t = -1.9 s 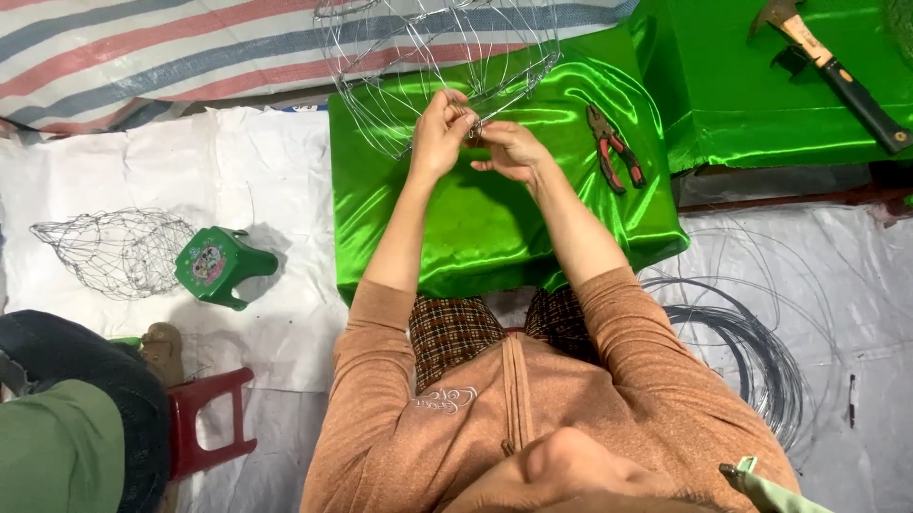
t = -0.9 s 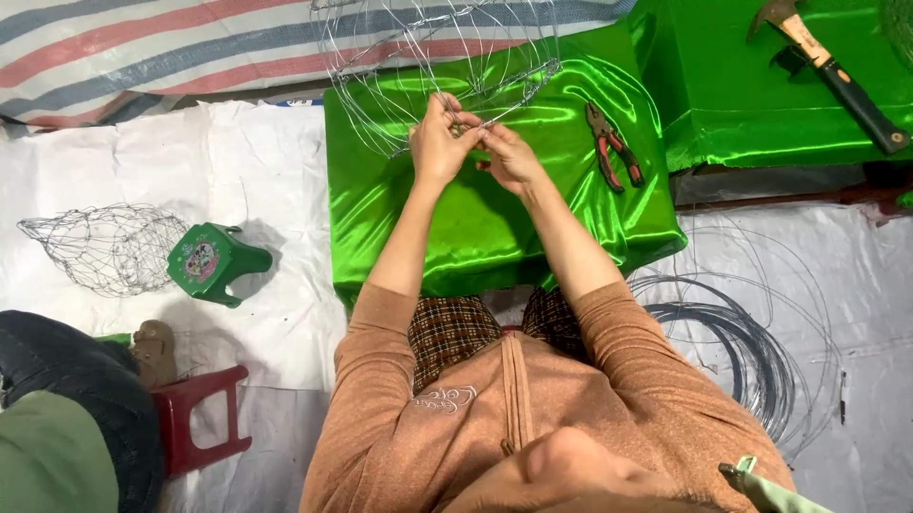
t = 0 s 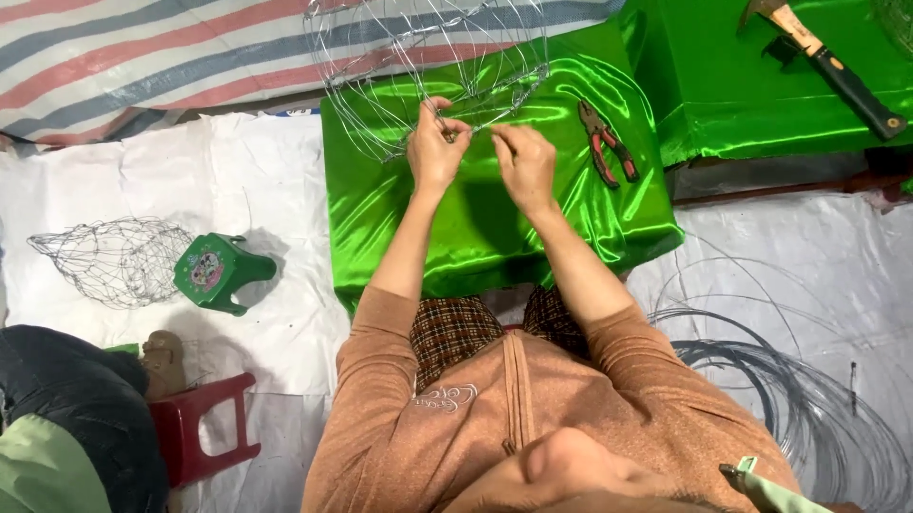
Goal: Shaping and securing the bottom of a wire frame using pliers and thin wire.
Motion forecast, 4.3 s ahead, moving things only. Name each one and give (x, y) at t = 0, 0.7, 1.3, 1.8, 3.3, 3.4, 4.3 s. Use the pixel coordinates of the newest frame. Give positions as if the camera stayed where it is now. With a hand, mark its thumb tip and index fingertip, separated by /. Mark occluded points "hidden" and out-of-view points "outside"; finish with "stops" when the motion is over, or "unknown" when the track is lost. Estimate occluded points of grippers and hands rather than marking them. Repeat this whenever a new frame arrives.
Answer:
large silver wire cage frame: (427, 63) (424, 64) (426, 59) (426, 59) (430, 77) (431, 83) (443, 92)
left hand: (466, 136)/(450, 106) (465, 136)/(452, 105) (457, 137)/(451, 102) (460, 130)/(452, 99) (471, 179)/(460, 130) (466, 195)/(452, 153) (487, 183)/(490, 177)
right hand: (491, 135)/(488, 129) (466, 113)/(466, 114) (463, 100)/(459, 110) (473, 94)/(467, 89) (481, 161)/(484, 160) (484, 172)/(485, 173) (486, 176)/(491, 171)

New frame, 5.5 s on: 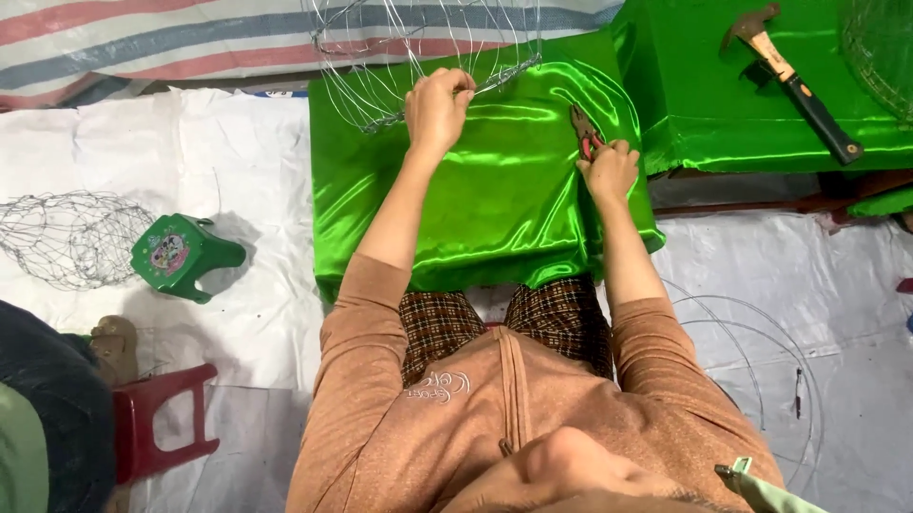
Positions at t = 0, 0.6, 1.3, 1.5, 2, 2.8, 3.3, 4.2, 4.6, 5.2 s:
red and black pliers: (589, 140) (586, 151) (511, 148) (510, 145) (514, 145) (523, 141) (527, 143) (528, 138) (528, 151) (535, 164)
left hand: (470, 92)/(473, 93) (472, 79)/(466, 99) (477, 91)/(478, 100) (479, 90)/(479, 99) (480, 88)/(480, 95) (483, 82)/(486, 89) (484, 87)/(489, 94) (485, 70)/(488, 82) (494, 70)/(497, 83) (514, 91)/(517, 101)
right hand: (577, 162)/(597, 156) (587, 172)/(601, 179) (509, 193)/(526, 185) (513, 189)/(531, 181) (517, 185)/(546, 181) (526, 185)/(540, 173) (535, 184)/(555, 179) (534, 182)/(548, 179) (518, 194)/(533, 190) (515, 204)/(531, 200)

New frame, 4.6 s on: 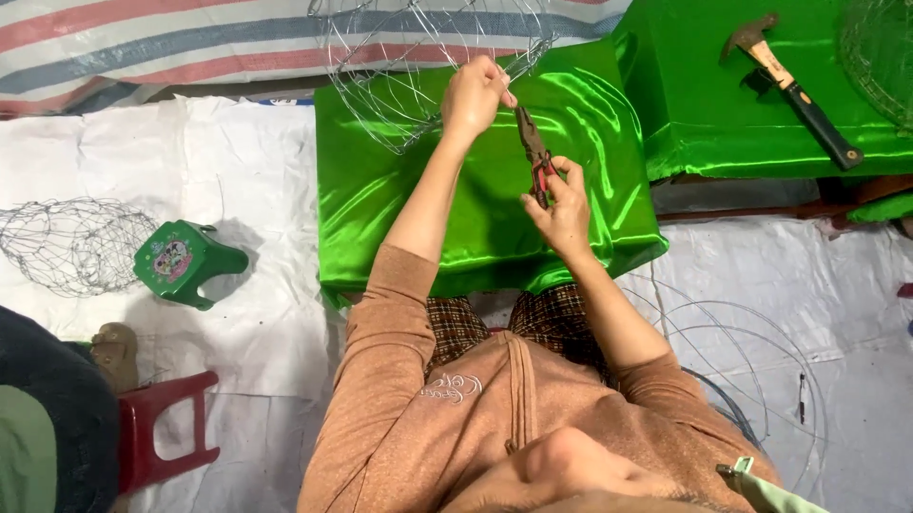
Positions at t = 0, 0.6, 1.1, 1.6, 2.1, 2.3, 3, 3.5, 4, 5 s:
large silver wire cage frame: (434, 57) (435, 68) (434, 73) (418, 85) (438, 63) (437, 65) (441, 62) (433, 60) (434, 60) (438, 54)
red and black pliers: (536, 152) (544, 166) (539, 162) (536, 161) (523, 151) (515, 146) (502, 124) (527, 161) (551, 179) (559, 183)
left hand: (502, 74)/(505, 88) (521, 95)/(524, 106) (521, 93)/(527, 103) (525, 90)/(530, 99) (479, 69)/(482, 83) (475, 67)/(477, 79) (479, 63)/(485, 70) (474, 48)/(481, 53) (477, 71)/(489, 73) (467, 70)/(477, 65)
right hand: (525, 196)/(540, 192) (521, 206)/(537, 202) (519, 200)/(532, 207) (525, 180)/(522, 175) (518, 196)/(529, 187) (515, 187)/(526, 176) (516, 135)/(537, 144) (547, 163)/(563, 168) (542, 193)/(557, 188) (470, 138)/(468, 139)

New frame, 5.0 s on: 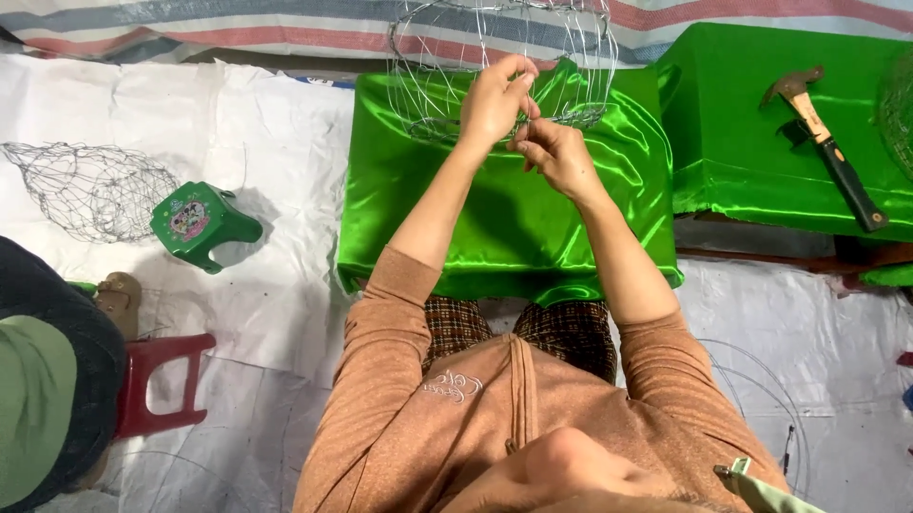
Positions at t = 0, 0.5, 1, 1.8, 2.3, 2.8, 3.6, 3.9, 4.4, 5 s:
large silver wire cage frame: (501, 60) (495, 61) (497, 58) (500, 57) (503, 63) (483, 80) (504, 86) (507, 88) (501, 98) (498, 92)
left hand: (527, 80)/(537, 76) (508, 127)/(510, 127) (503, 136)/(510, 108) (503, 147)/(520, 103) (520, 157)/(534, 130) (532, 169)/(519, 147) (517, 191)/(525, 169) (517, 183)/(530, 161) (520, 192)/(525, 181) (522, 188)/(528, 170)
right hand: (517, 146)/(515, 147) (515, 149)/(510, 146) (501, 152)/(496, 153) (503, 149)/(504, 148) (513, 148)/(509, 153) (496, 167)/(500, 155) (516, 200)/(509, 165) (514, 190)/(514, 172) (528, 190)/(531, 169) (522, 181)/(522, 174)

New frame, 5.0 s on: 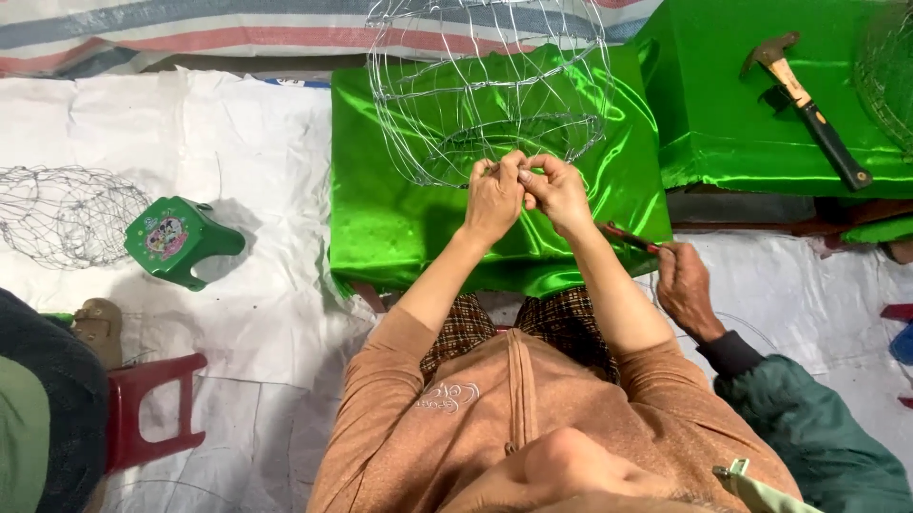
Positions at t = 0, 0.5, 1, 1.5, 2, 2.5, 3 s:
large silver wire cage frame: (489, 83) (499, 79) (505, 80) (503, 77) (501, 93) (516, 110) (509, 72)
left hand: (521, 180)/(526, 161) (522, 178)/(526, 140) (533, 176)/(536, 135) (525, 177)/(528, 142) (425, 173)/(378, 141) (435, 158)/(441, 160) (422, 145)/(426, 141)
right hand: (520, 172)/(519, 165) (533, 170)/(534, 162) (539, 177)/(540, 166) (535, 202)/(528, 186) (535, 215)/(529, 210) (537, 238)/(527, 233) (549, 208)/(541, 205)

